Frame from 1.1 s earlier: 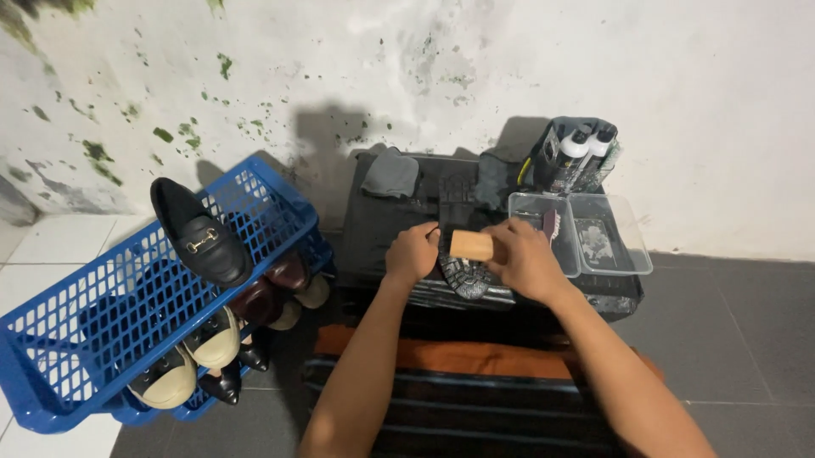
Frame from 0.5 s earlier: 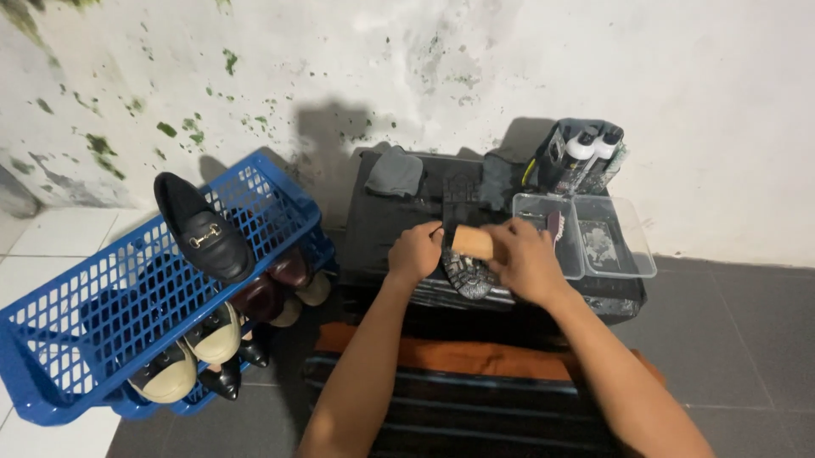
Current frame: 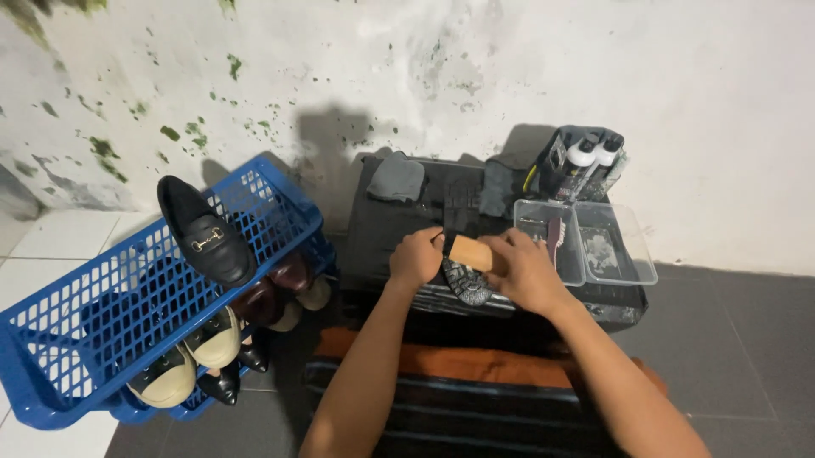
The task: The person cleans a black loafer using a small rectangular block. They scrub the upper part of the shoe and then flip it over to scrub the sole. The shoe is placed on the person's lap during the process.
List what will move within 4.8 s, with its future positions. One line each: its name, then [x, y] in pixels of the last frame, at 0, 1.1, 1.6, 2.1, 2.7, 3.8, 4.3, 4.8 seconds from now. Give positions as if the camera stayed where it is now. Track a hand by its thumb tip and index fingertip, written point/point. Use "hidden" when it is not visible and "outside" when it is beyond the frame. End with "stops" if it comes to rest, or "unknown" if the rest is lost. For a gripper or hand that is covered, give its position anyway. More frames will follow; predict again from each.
small wooden block brush: [471, 253] [477, 255] [477, 273] [480, 249] [476, 261] [465, 274] [473, 253] [465, 275]
right hand: [490, 279]/[480, 244] [499, 281]/[490, 249] [499, 291]/[481, 260] [500, 276]/[489, 243] [496, 285]/[486, 255] [484, 293]/[474, 263] [491, 276]/[485, 245] [483, 292]/[470, 267]

